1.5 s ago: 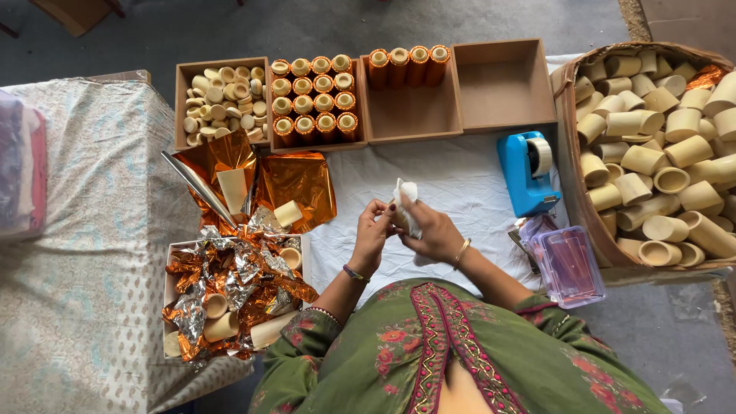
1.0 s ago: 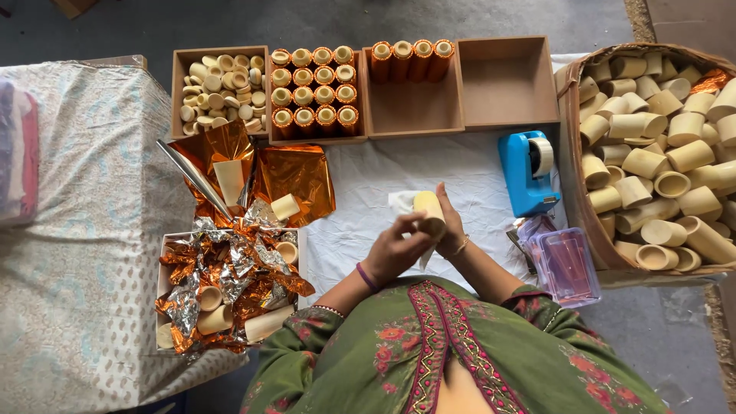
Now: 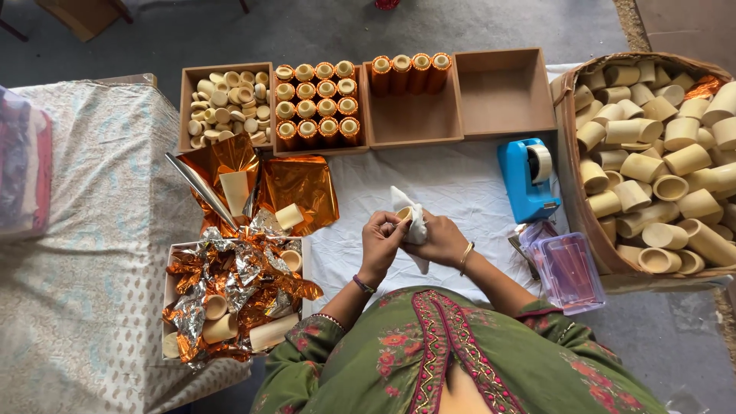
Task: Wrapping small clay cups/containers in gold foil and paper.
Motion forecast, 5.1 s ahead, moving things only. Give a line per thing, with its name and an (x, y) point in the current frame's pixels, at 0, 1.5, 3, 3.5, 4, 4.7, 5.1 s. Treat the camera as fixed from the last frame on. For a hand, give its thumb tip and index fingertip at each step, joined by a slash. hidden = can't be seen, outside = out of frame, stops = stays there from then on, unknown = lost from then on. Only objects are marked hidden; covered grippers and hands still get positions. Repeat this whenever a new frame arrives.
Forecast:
tall cream cylindrical cup: (406, 220) (403, 233) (404, 220) (405, 222) (436, 226) (399, 207) (397, 206)
white wiping cloth: (414, 224) (412, 229) (422, 225) (424, 232) (432, 198) (435, 197) (438, 200)
left hand: (406, 222)/(401, 226) (401, 230)/(400, 217) (380, 202)/(395, 200) (385, 201)/(395, 209) (451, 247)/(434, 217) (415, 212)/(391, 196) (391, 204)/(382, 198)
right hand: (402, 247)/(410, 216) (407, 258)/(405, 240) (418, 249)/(408, 223) (417, 246)/(405, 218) (457, 190)/(431, 192) (427, 214)/(423, 210) (420, 217)/(432, 201)

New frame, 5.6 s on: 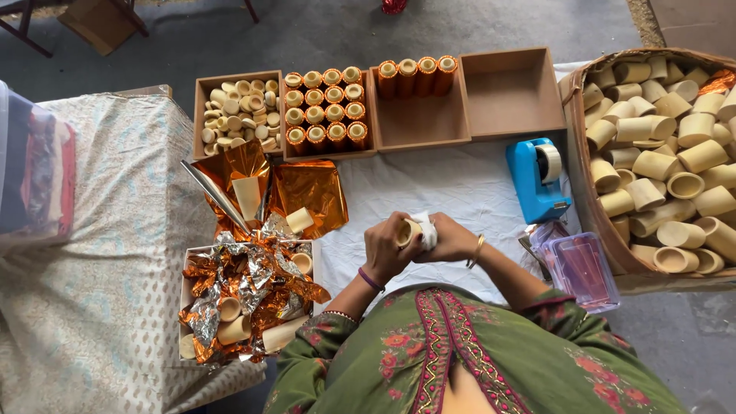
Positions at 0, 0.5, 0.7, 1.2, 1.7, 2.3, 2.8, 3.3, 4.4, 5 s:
tall cream cylindrical cup: (407, 232) (395, 213) (396, 209) (393, 215) (415, 221) (394, 227) (399, 232) (403, 224) (430, 232) (437, 236)
white wiping cloth: (424, 231) (416, 201) (422, 205) (421, 205) (436, 208) (417, 218) (399, 219) (426, 220) (437, 260) hidden
left hand: (424, 233)/(409, 221) (378, 201)/(385, 204) (370, 200)/(387, 202) (385, 202)/(401, 203) (422, 226)/(413, 208) (400, 216)/(402, 219) (388, 210)/(393, 221) (381, 206)/(387, 211) (370, 314)/(366, 294) (341, 377)/(338, 361)
right hand: (414, 260)/(413, 242) (404, 231)/(407, 212) (404, 231)/(410, 210) (409, 227)/(423, 179) (420, 192)/(429, 186) (402, 239)/(420, 202) (397, 247)/(397, 205) (424, 226)/(433, 218) (422, 249)/(426, 234) (427, 252)/(431, 232)

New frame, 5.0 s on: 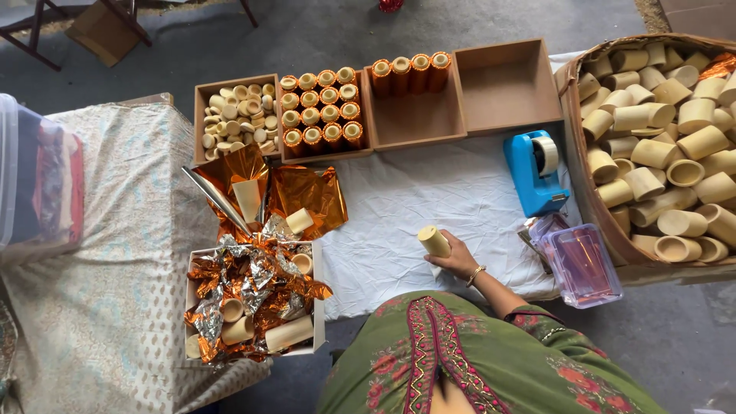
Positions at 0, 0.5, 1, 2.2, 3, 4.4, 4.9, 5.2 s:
tall cream cylindrical cup: (435, 241) (427, 247) (412, 234) (399, 218) (394, 224) (394, 209) (407, 226) (394, 211)
white wiping cloth: hidden hidden (424, 236) (409, 228) (402, 234) (403, 220) (412, 204) (404, 218)
right hand: (425, 258)/(429, 238) (421, 265)/(423, 240) (413, 242)/(412, 225) (411, 252)/(394, 225) (403, 260)/(388, 230) (410, 245)/(395, 219) (424, 248)/(394, 221) (405, 240)/(392, 219)

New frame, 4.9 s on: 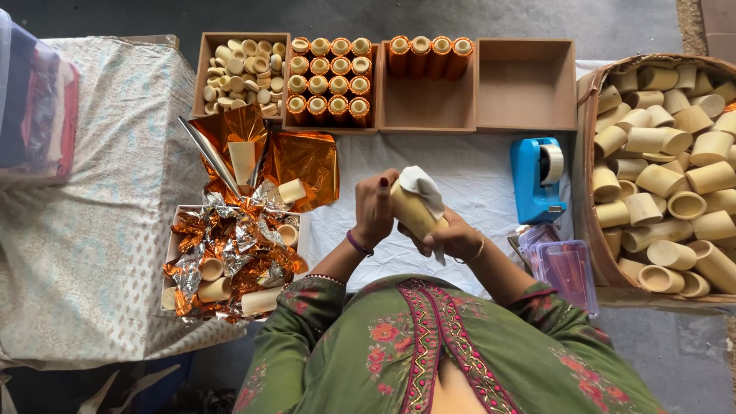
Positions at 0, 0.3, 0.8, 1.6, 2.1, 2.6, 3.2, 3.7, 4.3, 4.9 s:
tall cream cylindrical cup: (415, 213) (405, 195) (417, 219) (405, 212) (421, 214) (420, 217) (417, 219) (411, 219) (413, 214) (417, 205)
white wiping cloth: (423, 191) (413, 204) (421, 197) (412, 213) (425, 194) (424, 200) (424, 203) (419, 210) (431, 207) (448, 204)
left hand: (382, 180)/(399, 188) (389, 169)/(402, 190) (391, 189)/(402, 188) (390, 192)/(402, 195) (399, 198)/(399, 164) (395, 190)/(394, 152) (396, 192)/(399, 193) (392, 190)/(402, 187) (403, 192)/(403, 198) (399, 205)/(397, 200)
right hand: (429, 238)/(402, 205) (409, 227)/(401, 203) (425, 240)/(406, 204) (416, 232)/(402, 215) (425, 235)/(419, 203) (423, 233)/(411, 208) (411, 242)/(409, 218) (410, 243)/(412, 210) (422, 230)/(424, 206) (442, 207)/(437, 204)

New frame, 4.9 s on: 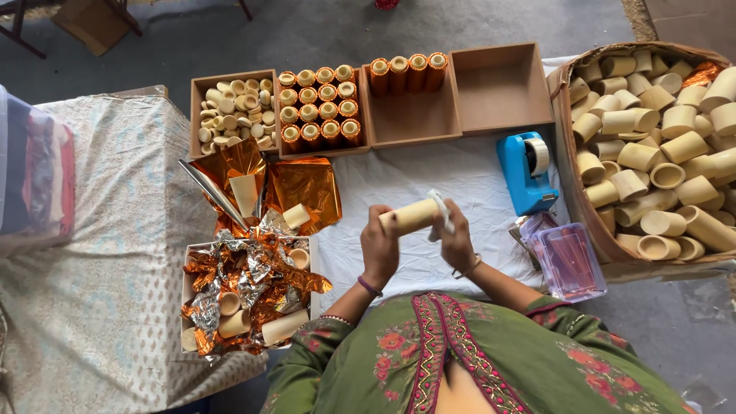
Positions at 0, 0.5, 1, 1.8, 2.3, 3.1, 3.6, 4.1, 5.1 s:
tall cream cylindrical cup: (412, 216) (405, 223) (418, 250) (400, 227) (382, 203) (402, 214) (404, 210) (399, 207) (357, 218)
white wiping cloth: (442, 212) (435, 230) (437, 223) (433, 203) (398, 209) (404, 193) (400, 192) (400, 188) (463, 202)
left hand: (394, 219)/(392, 214) (381, 212)/(395, 221) (434, 260)/(435, 237) (419, 231)/(403, 193) (379, 205)/(386, 210) (390, 209)/(394, 208) (402, 217)/(408, 211) (396, 214)/(402, 205) (330, 202)/(316, 197)
right hand: (436, 215)/(431, 213) (421, 235)/(430, 226) (430, 235)/(427, 222) (440, 200)/(435, 188) (396, 242)/(390, 215) (406, 246)/(406, 204) (407, 245)/(406, 201) (405, 239)/(405, 196) (462, 244)/(465, 222)

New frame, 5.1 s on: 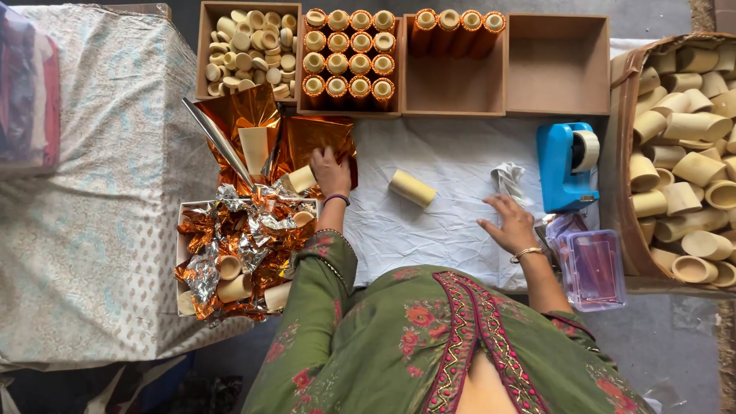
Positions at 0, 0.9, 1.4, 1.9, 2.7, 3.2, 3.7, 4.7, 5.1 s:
gold foil sheet: (320, 147) (320, 147) (320, 147) (328, 148) (328, 148) (331, 150) (335, 151) (379, 149) (450, 155)
short cream cup: (301, 179) (301, 179) (301, 179) (301, 179) (301, 179) (301, 179) (301, 179) (301, 179) (301, 135)
left hand: (346, 157)/(332, 150) (337, 156)/(334, 158) (332, 150)/(330, 150) (330, 152)/(327, 154) (371, 172)/(351, 169) (360, 175)/(354, 178) (352, 170)/(346, 162) (369, 170)/(370, 156) (316, 144)/(290, 130)
right hand: (478, 223)/(486, 201) (468, 233)/(470, 209) (442, 223)/(443, 206) (412, 229)/(407, 205) (401, 198)/(395, 182) (380, 179)/(376, 169) (371, 191)/(368, 170) (404, 148)/(402, 141) (466, 164)/(466, 157)

